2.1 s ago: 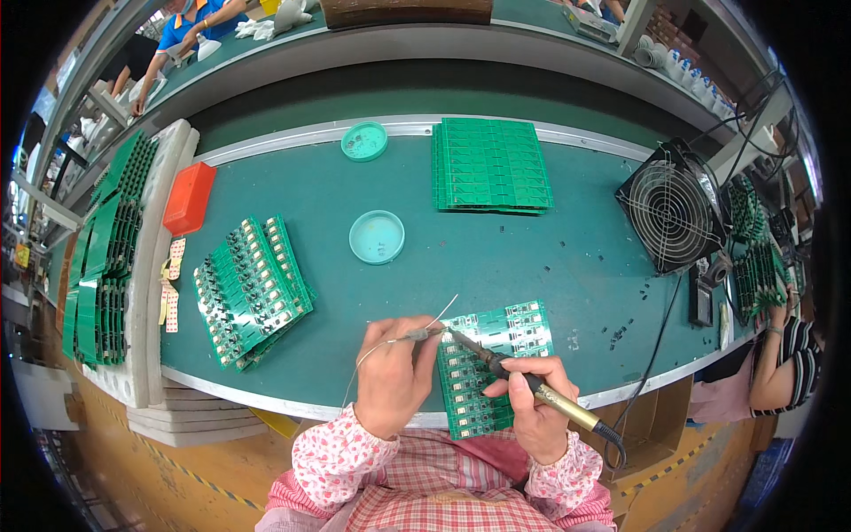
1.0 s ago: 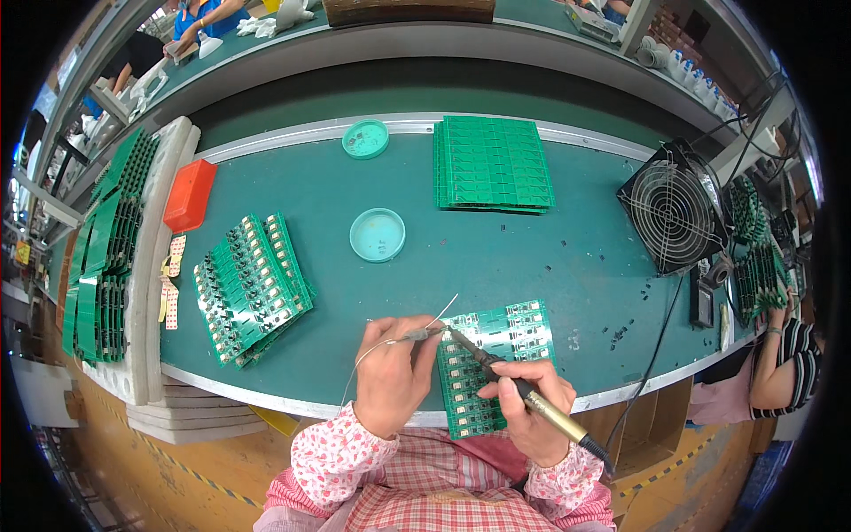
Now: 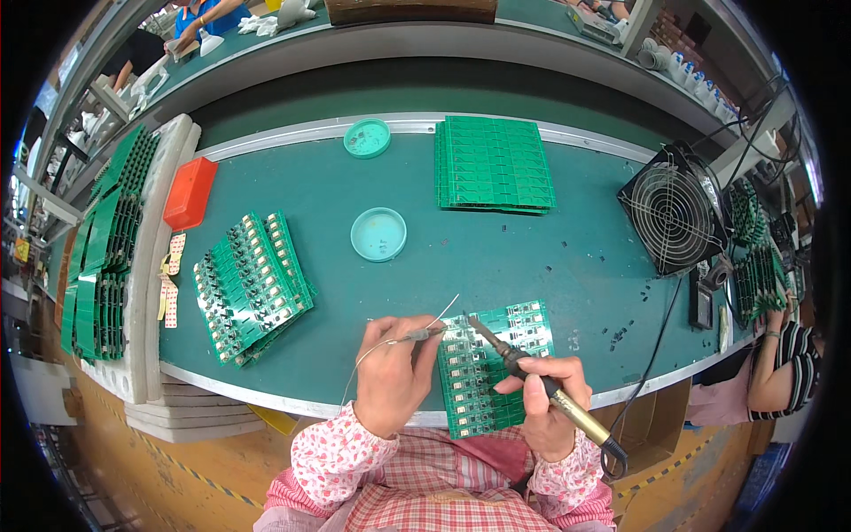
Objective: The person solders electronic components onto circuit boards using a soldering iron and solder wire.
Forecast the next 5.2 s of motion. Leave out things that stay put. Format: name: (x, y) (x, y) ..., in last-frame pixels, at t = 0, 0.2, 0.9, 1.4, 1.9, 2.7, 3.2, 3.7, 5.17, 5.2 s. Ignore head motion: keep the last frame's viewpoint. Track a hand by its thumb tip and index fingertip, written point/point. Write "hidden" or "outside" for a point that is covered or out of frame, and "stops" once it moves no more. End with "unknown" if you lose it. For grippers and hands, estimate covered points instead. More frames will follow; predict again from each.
soldering iron: (543, 380) (546, 377) (536, 379) (529, 386) (528, 387) (544, 395) (531, 380) (555, 360) (547, 399) (547, 399)
metal tweezers: (419, 335) (420, 334) (421, 334) (422, 334) (421, 334) (421, 334) (421, 331) (423, 332) (364, 329) (363, 329)
solder wire: (396, 340) (398, 341) (398, 341) (398, 341) (399, 341) (399, 340) (399, 337) (401, 338) (341, 335) (340, 335)
right hand: (521, 376)/(525, 366) (526, 374)/(533, 362) (523, 376)/(524, 367) (502, 378)/(506, 367) (498, 383)/(502, 370) (520, 385)/(524, 374) (506, 370)/(506, 361) (553, 350)/(540, 347) (537, 398)/(541, 380) (538, 398)/(542, 381)

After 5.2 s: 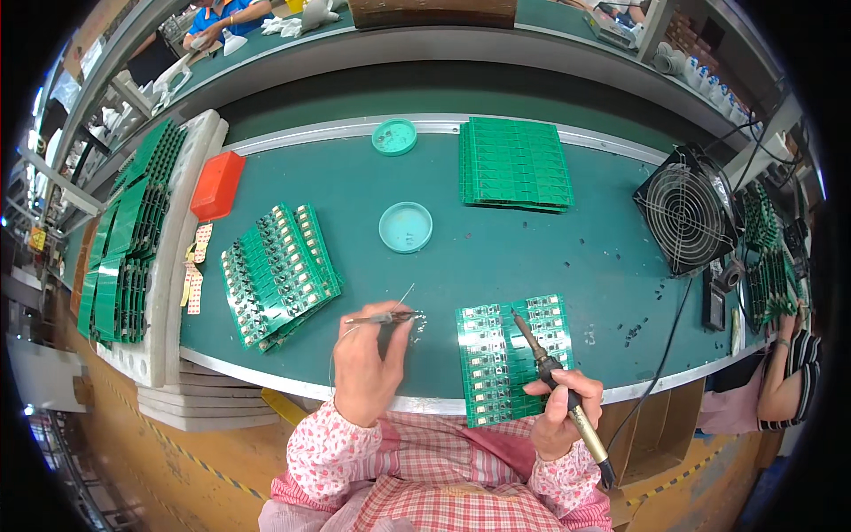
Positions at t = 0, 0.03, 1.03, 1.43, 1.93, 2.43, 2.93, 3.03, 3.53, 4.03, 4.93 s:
soldering iron: (562, 390) (562, 389) (562, 389) (563, 390) (561, 390) (547, 394) (541, 392) (538, 393) (538, 395) (539, 396) (559, 390)
metal tweezers: (387, 318) (386, 318) (390, 325) (388, 327) (405, 329) (435, 338) (438, 337) stops
solder wire: (364, 323) (364, 324) (371, 330) (368, 332) (384, 333) (412, 343) (413, 342) (413, 342) (417, 339) stops
left hand: (402, 328)/(399, 314) (402, 327)/(400, 314) (405, 330)/(408, 321) (404, 330)/(407, 322) (421, 333)/(426, 323) (449, 340)/(453, 331) (450, 341)/(452, 332) (450, 340)/(452, 331) (452, 339)/(454, 331) stops

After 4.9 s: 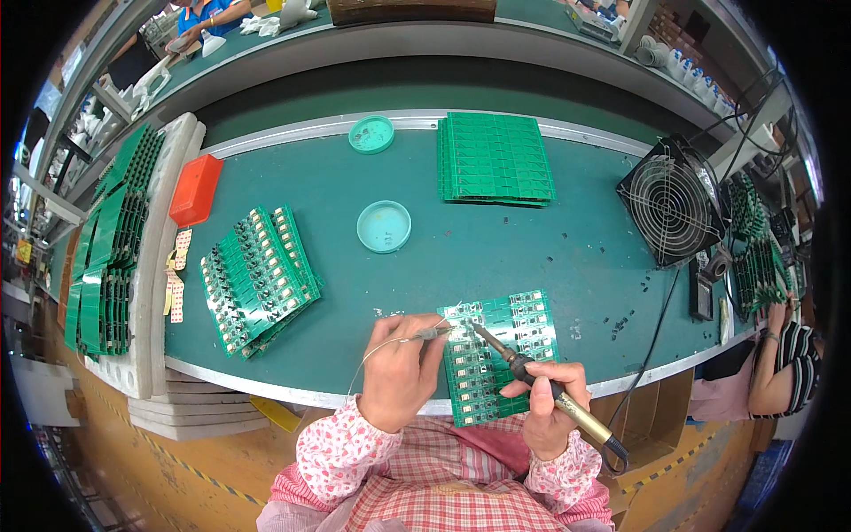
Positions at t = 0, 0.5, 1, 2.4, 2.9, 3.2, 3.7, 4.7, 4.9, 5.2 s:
soldering iron: (547, 387) (534, 383) (554, 391) (547, 358) (563, 376) (564, 385) (564, 385) (540, 388) stops
metal tweezers: (427, 334) (426, 333) (427, 333) (372, 329) (404, 344) (411, 344) (416, 343) stops
solder wire: (403, 339) (402, 339) (402, 338) (349, 335) (380, 349) (388, 348) (392, 350) stops
left hand: (441, 337)/(441, 328) (439, 337)/(441, 329) (440, 337)/(441, 329) (391, 334)/(392, 325) (422, 347)/(425, 337) (432, 346)/(434, 339) stops
right hand: (530, 377)/(529, 369) (508, 374)/(509, 366) (532, 385)/(536, 373) (528, 362)/(540, 340) (542, 368)/(557, 355) (543, 372)/(557, 359) (540, 375)/(555, 362) (514, 389)/(527, 374) (516, 388)/(525, 375) (514, 381)/(520, 372)

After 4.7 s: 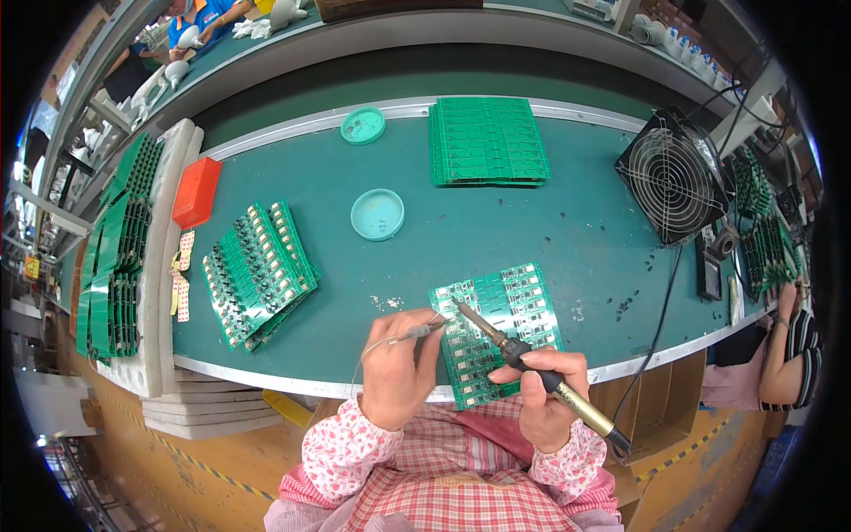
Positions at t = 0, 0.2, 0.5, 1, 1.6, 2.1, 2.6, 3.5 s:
soldering iron: (540, 372) (542, 374) (538, 373) (529, 381) (546, 379) (516, 350) (530, 351) (546, 358)
metal tweezers: (420, 330) (420, 331) (420, 330) (421, 331) (422, 331) (375, 323) (365, 319) (395, 334)
solder wire: (396, 339) (396, 339) (396, 339) (397, 341) (398, 340) (355, 330) (343, 327) (370, 342)
left hand: (434, 332)/(435, 322) (434, 332)/(435, 322) (434, 332)/(435, 322) (435, 333)/(437, 324) (437, 333)/(438, 323) (400, 326)/(397, 316) (384, 321)/(381, 312) (412, 334)/(414, 325)
right hand: (513, 374)/(526, 358) (515, 373)/(525, 359) (515, 366)/(521, 357) (500, 371)/(509, 361) (513, 374)/(524, 360) (492, 368)/(502, 335) (502, 360)/(518, 334) (514, 361)/(534, 341)

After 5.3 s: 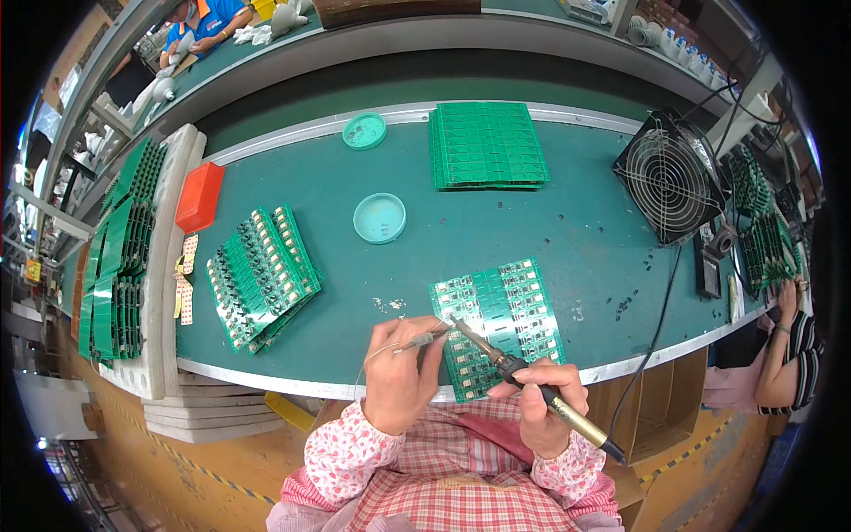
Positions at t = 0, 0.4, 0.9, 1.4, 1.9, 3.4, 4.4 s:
soldering iron: (536, 386) (537, 380) (528, 386) (544, 381) (536, 369) (562, 358) hidden
metal tweezers: hidden (424, 339) (425, 339) (427, 339) (416, 346) (356, 319) (355, 320)
solder wire: hidden (401, 349) (401, 348) (403, 349) hidden (332, 324) (332, 327)
right hand: (515, 384)/(521, 373) (517, 375)/(518, 369) (505, 379)/(510, 370) (523, 377)/(523, 371) (515, 368)/(515, 360) (541, 348)/(547, 341) unknown

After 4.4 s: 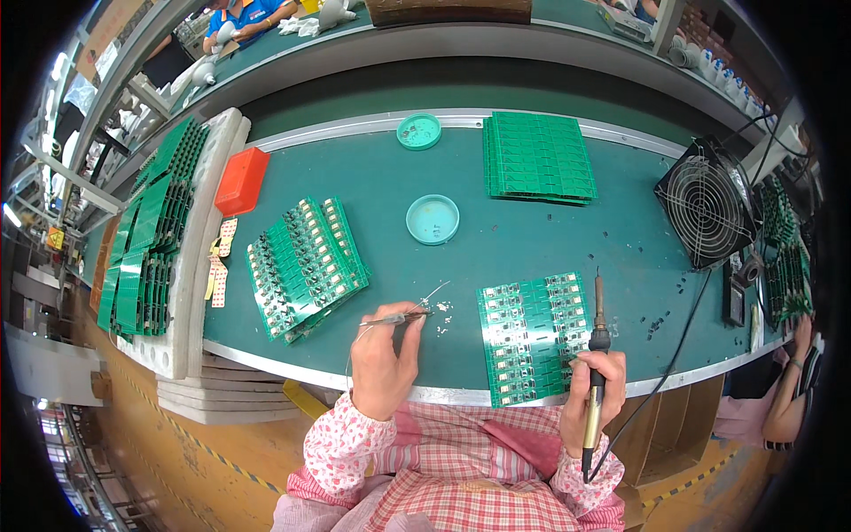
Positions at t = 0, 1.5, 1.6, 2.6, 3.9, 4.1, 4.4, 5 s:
soldering iron: hidden (600, 387) (600, 387) (591, 411) (574, 397) (573, 397) (568, 402) (579, 399)
metal tweezers: (398, 318) (461, 350) stops
solder wire: (374, 323) (434, 355) stops
left hand: (415, 322)/(412, 313) (476, 353)/(479, 341) stops

